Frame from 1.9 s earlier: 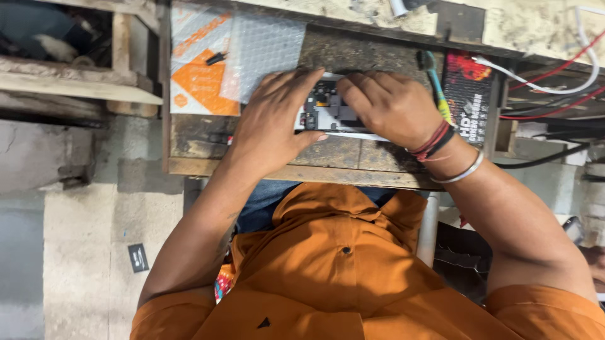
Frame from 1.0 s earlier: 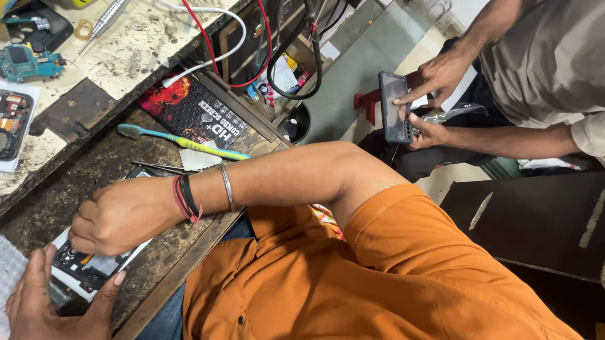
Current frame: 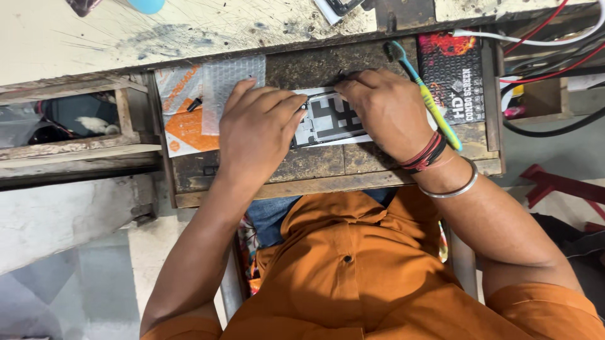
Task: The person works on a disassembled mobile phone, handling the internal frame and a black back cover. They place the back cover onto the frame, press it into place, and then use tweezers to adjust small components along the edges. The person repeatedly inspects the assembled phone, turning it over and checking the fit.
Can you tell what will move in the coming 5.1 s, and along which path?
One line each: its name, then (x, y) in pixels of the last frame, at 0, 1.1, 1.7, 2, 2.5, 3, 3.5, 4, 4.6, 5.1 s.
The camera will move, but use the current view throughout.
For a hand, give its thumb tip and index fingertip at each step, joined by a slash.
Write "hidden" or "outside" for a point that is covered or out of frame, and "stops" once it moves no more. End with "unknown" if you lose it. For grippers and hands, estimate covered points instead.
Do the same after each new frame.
left hand: (303, 114)/(299, 99) (310, 101)/(303, 97) (315, 101)/(307, 97) (314, 101)/(307, 97) (304, 97)/(304, 88) (312, 104)/(308, 91) (314, 101)/(306, 91) (313, 105)/(306, 89) stops

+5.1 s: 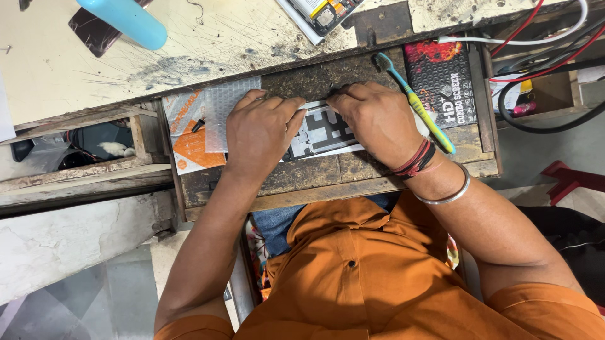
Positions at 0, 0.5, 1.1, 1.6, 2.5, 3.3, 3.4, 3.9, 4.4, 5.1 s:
black phone screen assembly with ASK SUPER film: (324, 12) (324, 12) (324, 12) (324, 12) outside outside outside (318, 117) (332, 108) (346, 98)
left hand: (306, 114)/(301, 101) (307, 116)/(302, 102) (308, 114)/(301, 104) (303, 115)/(298, 99) (258, 146)/(255, 131) (261, 146)/(255, 129) (264, 147)/(254, 128) (262, 143)/(247, 120) (277, 150)/(257, 125) (315, 160)/(313, 149)

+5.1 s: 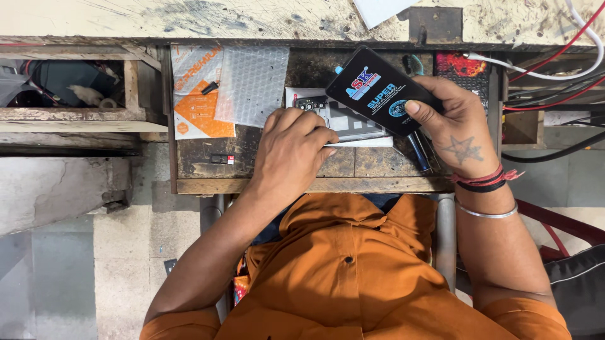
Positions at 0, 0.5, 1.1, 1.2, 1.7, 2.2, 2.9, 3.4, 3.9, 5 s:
black phone screen assembly with ASK SUPER film: (382, 93) (379, 89) (380, 90) (387, 88) (404, 90) stops
left hand: (331, 151)/(332, 139) (331, 147)/(329, 138) (331, 152)/(327, 134) (329, 146)/(323, 126) (331, 102)/(329, 91) (324, 94)/(320, 103) (323, 102)/(325, 101) (321, 92)/(325, 84) (324, 101)/(324, 99) (325, 101)/(320, 104)
right hand: (407, 106)/(406, 86) (404, 102)/(402, 81) (406, 102)/(404, 82) (412, 101)/(411, 81) (427, 106)/(430, 85) (425, 108)/(425, 87) stops

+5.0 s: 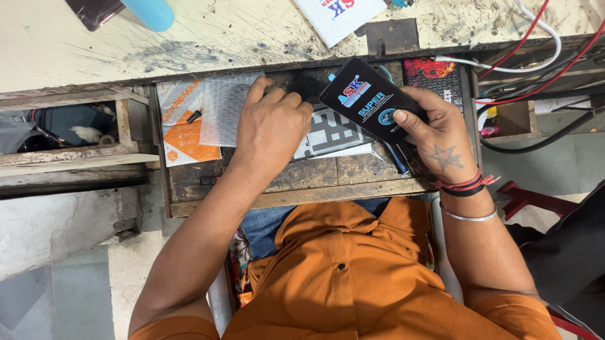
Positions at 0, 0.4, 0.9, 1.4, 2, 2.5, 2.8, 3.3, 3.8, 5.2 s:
black phone screen assembly with ASK SUPER film: (373, 101) (375, 102) (374, 102) (359, 134) (318, 165) (330, 139) (325, 134) (320, 131) (320, 129) (325, 129)
left hand: (304, 116)/(299, 119) (305, 116)/(301, 118) (298, 110)/(301, 102) (298, 153)/(290, 119) (299, 171)/(303, 164) (291, 175)/(294, 160) (298, 178)/(251, 118) (297, 170)/(267, 109) (296, 169)/(269, 111) (297, 167)/(279, 117)
right hand: (396, 114)/(394, 94) (397, 114)/(395, 94) (397, 115)/(395, 95) (387, 140)/(382, 117) (344, 193)/(337, 157) (358, 148)/(345, 137) (358, 141)/(342, 130) (347, 141)/(331, 130) (346, 145)/(330, 131) (353, 149)/(334, 130)

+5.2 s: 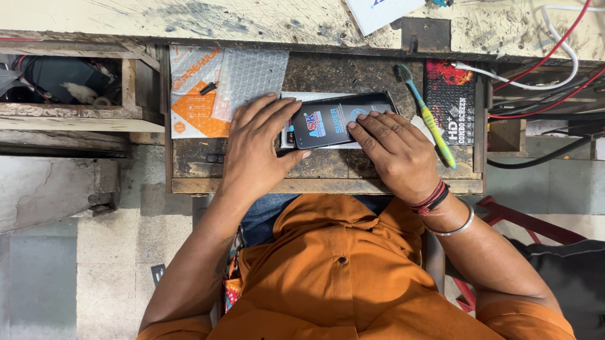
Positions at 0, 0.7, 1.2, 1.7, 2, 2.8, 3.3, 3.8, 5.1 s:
black phone screen assembly with ASK SUPER film: (342, 121) (341, 121) (341, 120) (340, 120) (340, 120) (341, 121) (340, 121) (341, 124) (337, 138)
left hand: (306, 157)/(295, 102) (305, 157)/(295, 103) (305, 156)/(295, 104) (305, 156)/(295, 104) (304, 155)/(295, 103) (309, 158)/(296, 104) (312, 156)/(297, 105) (308, 158)/(297, 105) (304, 128)/(306, 111)
right hand: (368, 144)/(352, 123) (367, 147)/(351, 122) (366, 145)/(349, 123) (367, 145)/(349, 123) (367, 144)/(348, 122) (362, 147)/(352, 104) (362, 147)/(352, 105) (359, 150)/(351, 106) (368, 163)/(358, 120)

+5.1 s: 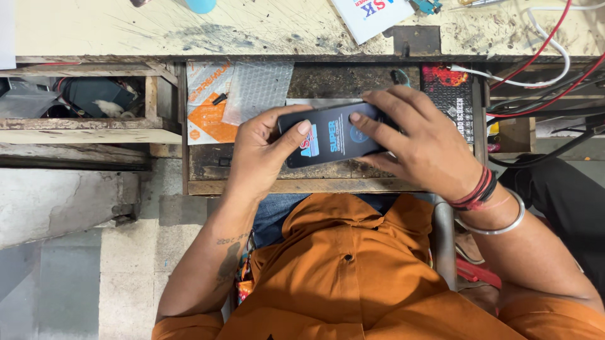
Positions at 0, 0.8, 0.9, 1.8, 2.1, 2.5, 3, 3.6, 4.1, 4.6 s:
black phone screen assembly with ASK SUPER film: (338, 134) (334, 155) (334, 155) (335, 162) (332, 162) (333, 167) (337, 176) (339, 177) (343, 177) (345, 176)
phone inner frame with grey and black pattern: hidden (334, 130) (334, 130) hidden hidden hidden hidden (340, 159) (342, 161) (345, 164)
left hand: (307, 126)/(309, 112) (320, 146)/(320, 132) (319, 146)/(319, 133) (318, 155)/(319, 145) (313, 154)/(313, 145) (312, 158)/(314, 149) (317, 166)/(319, 156) (322, 165)/(325, 156) (328, 169)/(330, 157) (330, 174)/(332, 160)
right hand: (369, 157)/(356, 115) (361, 177)/(348, 136) (359, 179)/(348, 137) (358, 185)/(379, 119) (379, 182)/(387, 121) (383, 188)/(388, 133) (400, 161)/(389, 153) (397, 161)/(389, 156) (387, 166)/(385, 156) (384, 171)/(383, 157)

